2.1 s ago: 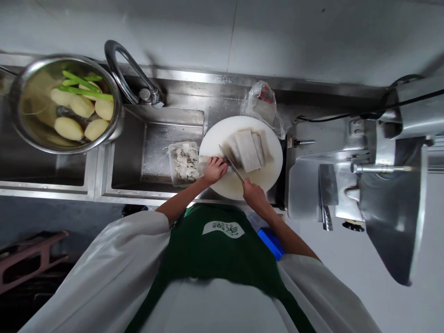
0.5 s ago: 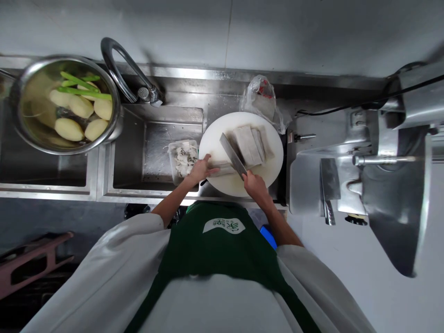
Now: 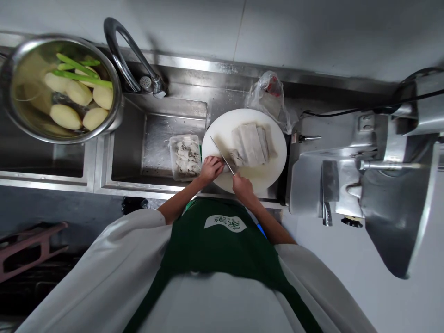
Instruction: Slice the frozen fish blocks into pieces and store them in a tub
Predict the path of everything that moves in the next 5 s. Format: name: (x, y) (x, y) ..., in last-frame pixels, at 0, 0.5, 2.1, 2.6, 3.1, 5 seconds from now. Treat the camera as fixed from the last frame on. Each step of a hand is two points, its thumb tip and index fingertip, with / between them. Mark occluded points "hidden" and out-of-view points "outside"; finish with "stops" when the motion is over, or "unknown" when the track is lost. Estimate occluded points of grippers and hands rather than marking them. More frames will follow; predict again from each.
steel cleaver with black handle: (224, 158) (217, 164) (280, 164) (280, 165) (279, 170) (284, 180)
handful of sliced fish pieces: (235, 158) (235, 158) (219, 154) (203, 154) (189, 154) hidden
left hand: (224, 167)/(224, 167) (215, 168)/(216, 168) (218, 157)/(213, 155) unknown
right hand: (235, 179)/(237, 178) (230, 185)/(232, 183) (273, 185)/(271, 185) (273, 186)/(272, 188) (272, 190)/(271, 192) (277, 199)/(273, 200)

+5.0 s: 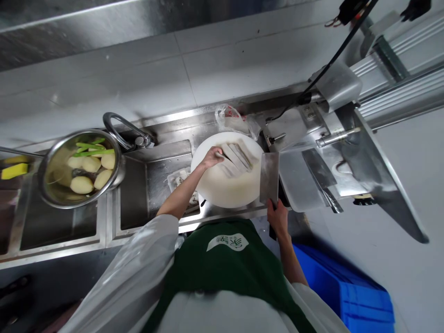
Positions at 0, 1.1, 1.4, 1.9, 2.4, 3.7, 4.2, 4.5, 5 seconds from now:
steel cleaver with black handle: (269, 180) (237, 180) (233, 178) (234, 179) (228, 179) (210, 175) (206, 168) (203, 173) (203, 169)
frozen fish block: (230, 158) (196, 178) (214, 183) (213, 184) (212, 185) (208, 188) (201, 185) (202, 187) (196, 186)
left hand: (222, 160)/(222, 155) (195, 186)/(193, 183) (210, 189)/(209, 184) (209, 190)/(210, 181) (207, 182)/(209, 181) (214, 186)/(216, 186) (203, 184)/(205, 183) (207, 185)/(209, 184) (200, 183)/(200, 184)
right hand: (269, 200)/(268, 203) (249, 201)/(251, 202) (243, 195)/(245, 195) (246, 197)/(248, 197) (240, 199)/(243, 200) (222, 195)/(222, 194) (218, 189)/(220, 189) (213, 193)/(214, 191) (213, 188)/(215, 188)

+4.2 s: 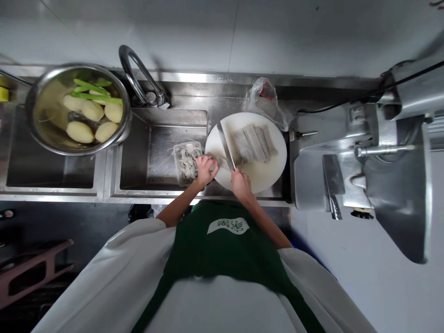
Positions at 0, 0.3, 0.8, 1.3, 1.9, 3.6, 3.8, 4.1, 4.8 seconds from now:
steel cleaver with black handle: (226, 147) (220, 152) (221, 148) (211, 151) (233, 142) (284, 161) (283, 161) (285, 163) (278, 168)
frozen fish block: (245, 145) (245, 145) (245, 145) (245, 145) (245, 145) (245, 145) (245, 145) (245, 145) (232, 160)
handful of sliced fish pieces: (239, 162) (239, 162) (239, 162) (239, 162) (216, 157) hidden (195, 158) hidden hidden
left hand: (217, 164)/(218, 163) (220, 165)/(221, 165) (215, 162)/(214, 162) (215, 161)/(214, 161) (215, 158)/(214, 152) unknown
right hand: (234, 173)/(235, 172) (226, 174)/(226, 173) (228, 170)/(228, 170) (220, 173)/(220, 169) (236, 164)/(236, 166) (273, 183)/(273, 186) (274, 183)/(274, 187) (275, 184)/(274, 188) (276, 191)/(275, 192)

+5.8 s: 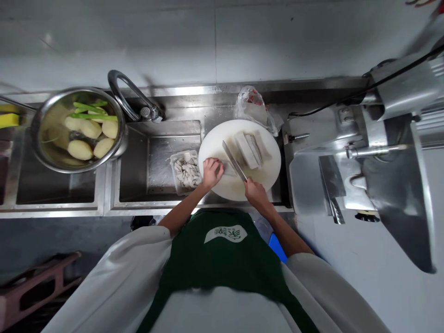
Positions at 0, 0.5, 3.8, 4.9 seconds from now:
steel cleaver with black handle: (235, 162) (224, 157) hidden (299, 203)
left hand: (223, 166)/(224, 166) (219, 166)/(220, 166) (215, 148)/(221, 140) (237, 154)/(241, 150)
right hand: (244, 183)/(245, 184) (233, 175)/(234, 176) unknown

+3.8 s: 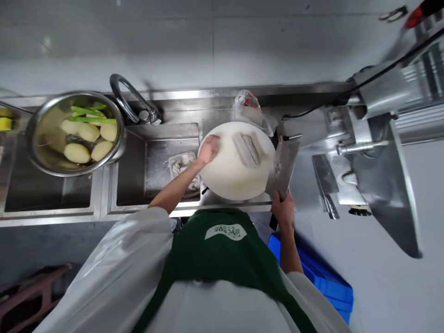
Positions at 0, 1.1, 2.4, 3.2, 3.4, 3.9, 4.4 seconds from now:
steel cleaver with black handle: hidden (298, 200) (250, 163) (229, 163) (231, 162) (221, 162) (222, 158)
frozen fish block: (243, 151) (244, 153) (229, 168) (223, 170) (222, 169) (218, 171) (219, 173)
left hand: (214, 149)/(220, 141) (236, 155)/(240, 150) (228, 174)/(228, 164) (236, 172)/(236, 170) (233, 175)/(232, 173) (228, 172)/(228, 172) (227, 173)/(226, 171)

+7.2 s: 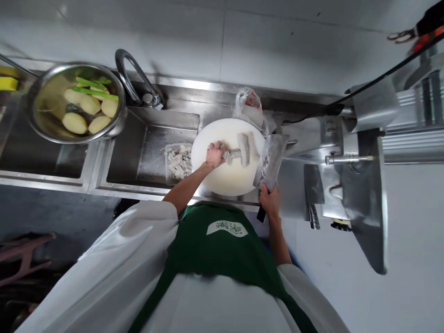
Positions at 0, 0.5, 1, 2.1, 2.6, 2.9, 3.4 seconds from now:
steel cleaver with black handle: hidden (276, 164) (269, 165) (282, 178) (273, 172) (268, 169) (277, 175)
handful of sliced fish pieces: (225, 154) (186, 154) (177, 164) hidden hidden hidden hidden
leftover fish slices: (236, 153) (236, 153) (236, 153) (227, 159) (172, 157) hidden hidden
left hand: (225, 159)/(226, 151) (193, 156)/(189, 149) (185, 166)/(182, 162) (230, 164)/(229, 166) (177, 154)/(177, 155) unknown

